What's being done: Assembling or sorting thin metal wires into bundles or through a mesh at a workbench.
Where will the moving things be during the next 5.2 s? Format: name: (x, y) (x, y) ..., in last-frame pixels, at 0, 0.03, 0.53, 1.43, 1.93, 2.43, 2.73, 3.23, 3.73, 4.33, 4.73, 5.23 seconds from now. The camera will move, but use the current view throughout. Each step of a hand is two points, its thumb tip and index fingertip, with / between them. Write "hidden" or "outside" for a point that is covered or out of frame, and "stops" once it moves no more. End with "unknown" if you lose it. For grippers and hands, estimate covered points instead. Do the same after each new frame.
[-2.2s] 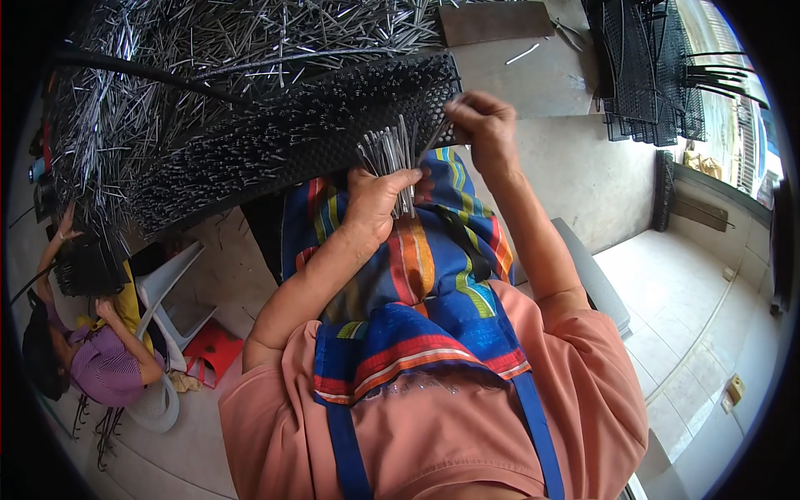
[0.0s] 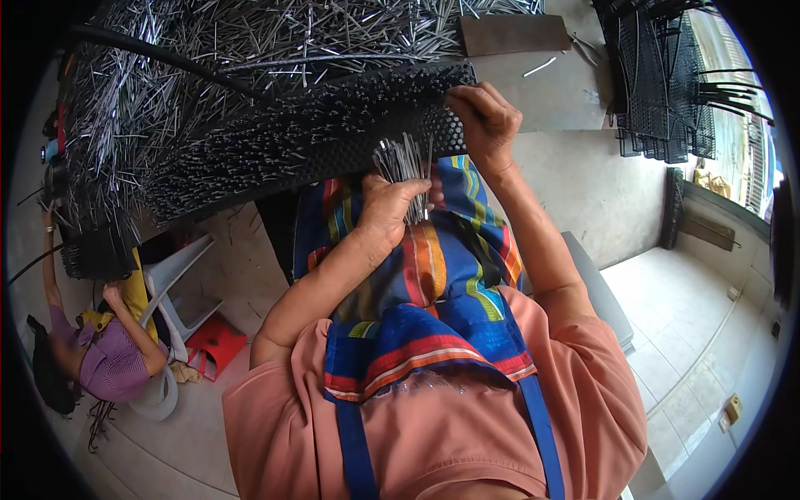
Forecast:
bundle of thin metal wires: (406, 172) (407, 173) (405, 170) (410, 174) (414, 171) (409, 179) (411, 176) (412, 190) (408, 192) (389, 197) (375, 190) (379, 186)
left hand: (429, 181)/(430, 172) (430, 180)/(430, 171) (432, 173)/(429, 159) (430, 184)/(433, 175) (439, 177)/(440, 167) (430, 185)/(432, 175) (431, 184)/(434, 173) (430, 201)/(429, 188) (428, 202)/(431, 186) (405, 219)/(410, 194) (397, 200)/(396, 179) (404, 193)/(399, 168)
right hand: (449, 101)/(452, 94) (449, 100)/(451, 93) (442, 156)/(444, 158) (465, 98)/(468, 91) (440, 155)/(448, 157) (507, 94)/(511, 95) (495, 90)/(498, 88) (480, 98)/(484, 90) (436, 173)/(439, 169) (446, 113)/(446, 110) (419, 102)/(422, 98) (413, 104)/(416, 98)

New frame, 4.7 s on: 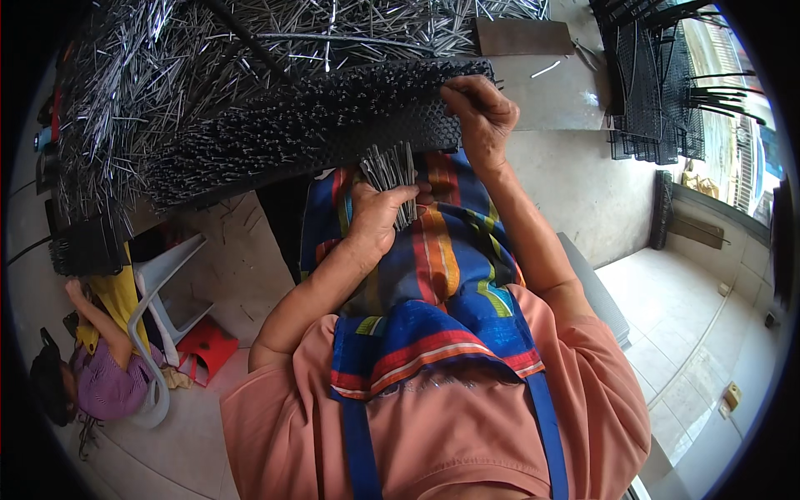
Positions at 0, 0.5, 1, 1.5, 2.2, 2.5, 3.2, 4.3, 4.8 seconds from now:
bundle of thin metal wires: (394, 179) (400, 174) (404, 173) (401, 168) (406, 169) (404, 167) (400, 167) (408, 154) (389, 159)
left hand: (416, 189)/(414, 168) (426, 181)/(420, 156) (428, 180)/(429, 159) (428, 175)/(427, 156) (428, 179)/(430, 163) (425, 175)/(427, 160) (420, 172)/(424, 160) (418, 172)/(426, 154) (405, 175)/(410, 159)
right hand: (445, 92)/(448, 88) (438, 94)/(442, 88) (434, 100)/(436, 92) (443, 128)/(444, 131) (458, 97)/(459, 91) (447, 95)/(445, 80) (451, 194)/(457, 157) (436, 96)/(430, 90) (430, 96)/(429, 95)

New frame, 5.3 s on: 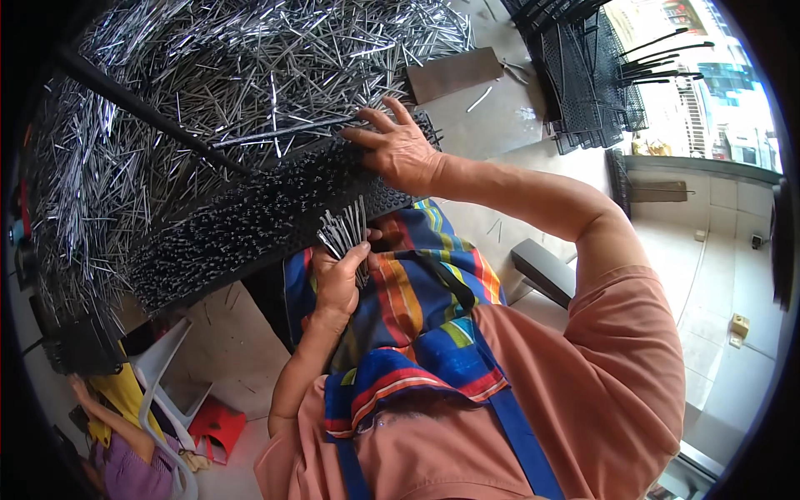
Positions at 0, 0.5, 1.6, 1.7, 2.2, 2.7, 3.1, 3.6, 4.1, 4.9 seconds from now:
bundle of thin metal wires: (346, 237) (349, 239) (355, 241) (356, 240) (391, 211) (398, 212) (397, 212) (390, 214) (381, 204) (381, 207)
metal pliers: (514, 71) (514, 71) (514, 71) (514, 71) (514, 71) (514, 71) (517, 71) (515, 117) (440, 264) (451, 245)
left hand: (365, 244)/(364, 231) (367, 246)/(366, 229) (373, 246)/(373, 230) (376, 245)/(378, 228) (389, 216)/(391, 190) (378, 216)/(379, 200) (372, 216)/(377, 208) (365, 216)/(371, 210) (369, 211)/(372, 197) (372, 212)/(370, 200)
right hand: (382, 168)/(374, 164) (389, 163)/(376, 158) (385, 159)/(375, 155) (385, 159)/(376, 153) (376, 163)/(378, 156) (404, 141)/(398, 127) (518, 82)/(522, 62) (525, 138)/(521, 135) (473, 277)/(454, 260) (477, 258)/(471, 256)

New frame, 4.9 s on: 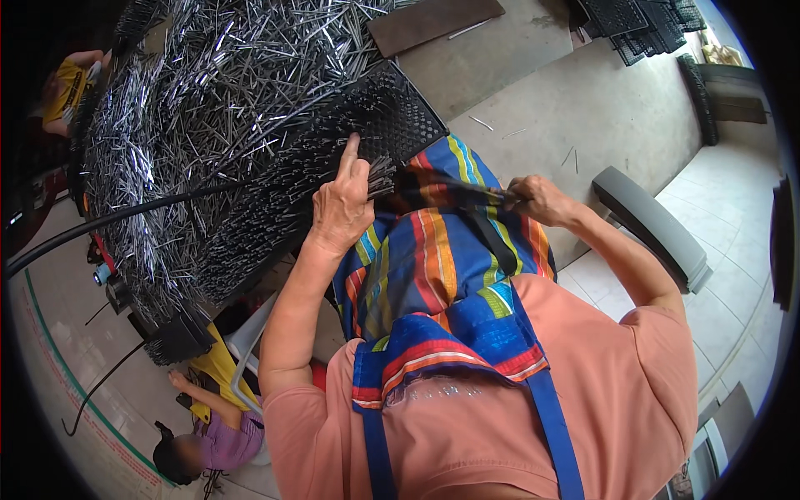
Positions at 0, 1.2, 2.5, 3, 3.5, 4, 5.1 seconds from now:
bundle of thin metal wires: (376, 177) (372, 175) (308, 149) (247, 169) (361, 231) (360, 213) (358, 204)
metal pliers: (481, 195) (463, 167) (433, 158) (516, 167) (515, 24) (481, 29) (481, 29)
single thin metal wire: hidden hidden hidden (310, 146) (405, 194) (391, 188) hidden
left hand: (369, 184)/(362, 174) (364, 181)/(362, 169) (322, 155)/(309, 147) (274, 159)/(266, 157) (377, 219)/(372, 214) (381, 205)/(378, 201) (374, 200)/(375, 194)
right hand: (517, 206)/(512, 204) (500, 190)/(477, 196) (461, 185)/(451, 191) (553, 189)/(535, 192) (523, 41)/(539, 35) (389, 193)/(380, 179) (365, 137)/(357, 129)

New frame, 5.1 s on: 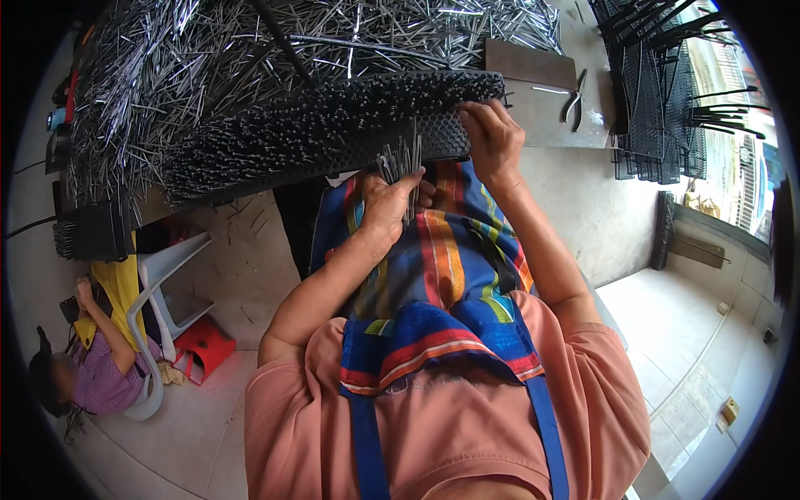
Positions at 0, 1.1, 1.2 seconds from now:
left hand: (423, 174)/(422, 170) (421, 191)/(420, 178) (421, 190)/(420, 177)
right hand: (460, 116)/(459, 106) (434, 109)/(430, 100) (430, 109)/(425, 101)

